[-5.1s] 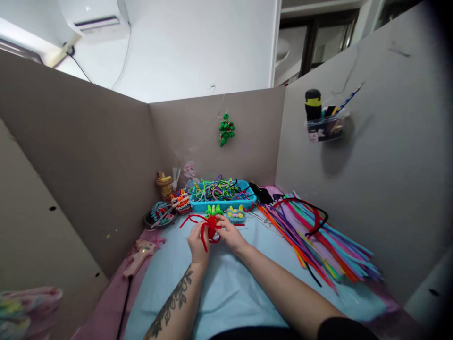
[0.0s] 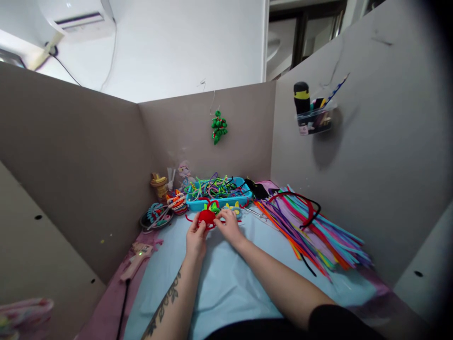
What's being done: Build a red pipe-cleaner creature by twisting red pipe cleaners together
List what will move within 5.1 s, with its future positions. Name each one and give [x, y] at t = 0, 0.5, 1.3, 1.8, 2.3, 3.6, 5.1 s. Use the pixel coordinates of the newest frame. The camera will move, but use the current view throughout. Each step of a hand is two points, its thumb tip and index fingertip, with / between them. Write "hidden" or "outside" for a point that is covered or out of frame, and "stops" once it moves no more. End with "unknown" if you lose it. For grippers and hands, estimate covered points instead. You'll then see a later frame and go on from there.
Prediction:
red pipe-cleaner creature: [206, 218] [206, 216] [214, 218] [216, 220] [209, 221] [211, 228] [205, 223]
left hand: [205, 221]/[199, 213] [205, 221]/[198, 211] [215, 230]/[211, 221] [214, 229]/[215, 223] [217, 229]/[205, 213] unknown
right hand: [216, 219]/[217, 220] [215, 216]/[217, 221] [218, 218]/[221, 224] [218, 219]/[221, 224] [215, 222]/[217, 226] [230, 210]/[226, 209] [216, 234]/[211, 220]

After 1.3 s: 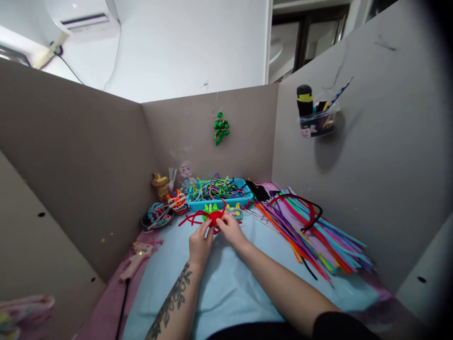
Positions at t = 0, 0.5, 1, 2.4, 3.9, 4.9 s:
red pipe-cleaner creature: [215, 219] [217, 221] [210, 222] [211, 229] [206, 224] [199, 222]
left hand: [215, 230]/[212, 221] [214, 230]/[216, 224] [218, 230]/[206, 213] unknown
right hand: [219, 219]/[222, 225] [219, 220]/[222, 225] [216, 223]/[218, 227] [231, 211]/[227, 210] [217, 235]/[212, 220] [217, 227]/[214, 226]

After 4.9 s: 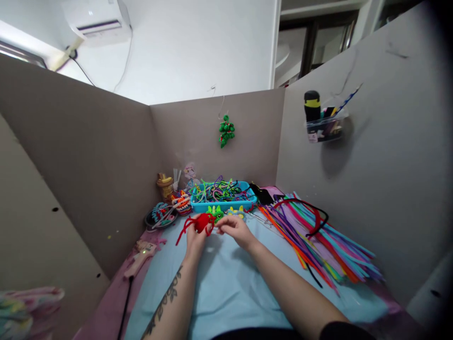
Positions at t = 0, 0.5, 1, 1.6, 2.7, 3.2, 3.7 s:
red pipe-cleaner creature: [203, 223] [212, 226] stops
left hand: [210, 224]/[202, 215] [219, 230]/[212, 218] [208, 223]/[213, 221] stops

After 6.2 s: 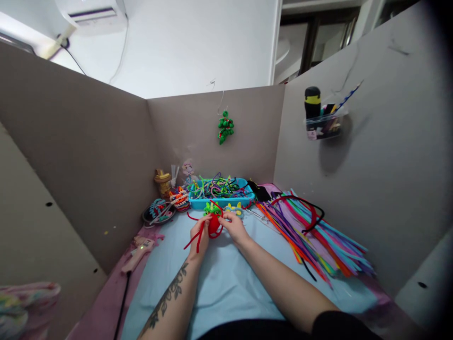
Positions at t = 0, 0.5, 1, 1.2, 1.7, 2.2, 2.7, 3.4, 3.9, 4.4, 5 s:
red pipe-cleaner creature: [214, 226] [214, 222] [219, 215] [216, 216] [213, 221] [215, 225] [213, 224] [214, 224] [210, 222] stops
left hand: [209, 220]/[213, 218] [206, 218]/[207, 211] [213, 221]/[210, 214] [219, 226]/[210, 210] [219, 226]/[211, 212] [219, 230]/[216, 216] [219, 229]/[213, 216] [220, 230]/[214, 215] [215, 224]/[209, 214] [214, 222]/[210, 215] unknown
right hand: [219, 217]/[221, 222] [221, 214]/[219, 221] [228, 209]/[225, 214] [223, 215]/[223, 220] [220, 218]/[219, 223] [228, 218]/[221, 216] [230, 214]/[226, 212] [222, 220]/[226, 219] [216, 236]/[215, 209] [218, 225]/[219, 225] [221, 216]/[220, 218]

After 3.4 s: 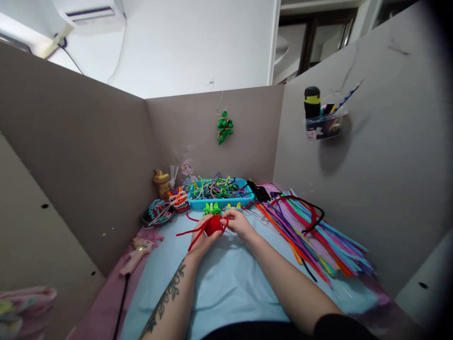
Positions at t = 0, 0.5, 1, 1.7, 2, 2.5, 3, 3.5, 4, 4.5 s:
left hand: [220, 231]/[214, 216] [215, 225]/[208, 215] [214, 223]/[210, 216] unknown
right hand: [221, 220]/[225, 219] [216, 237]/[215, 209] [217, 225]/[219, 226] [221, 217]/[220, 219] [218, 221]/[217, 221] [217, 223]/[216, 225] [216, 225]/[215, 224] [217, 223]/[216, 224] [214, 223]/[217, 230] [211, 231]/[212, 229]

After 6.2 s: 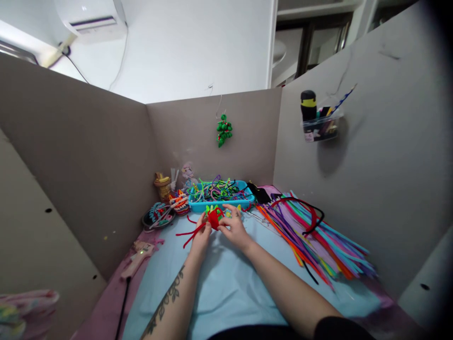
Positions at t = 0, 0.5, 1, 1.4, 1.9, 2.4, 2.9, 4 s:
left hand: [208, 221]/[205, 212] [210, 223]/[212, 217] [211, 223]/[215, 218] [209, 222]/[208, 216] [215, 223]/[207, 221] [211, 222]/[206, 220] stops
right hand: [220, 226]/[219, 228] [216, 227]/[217, 227] [219, 222]/[221, 223] [220, 219]/[221, 225] [222, 217]/[220, 224] [220, 219]/[218, 226] stops

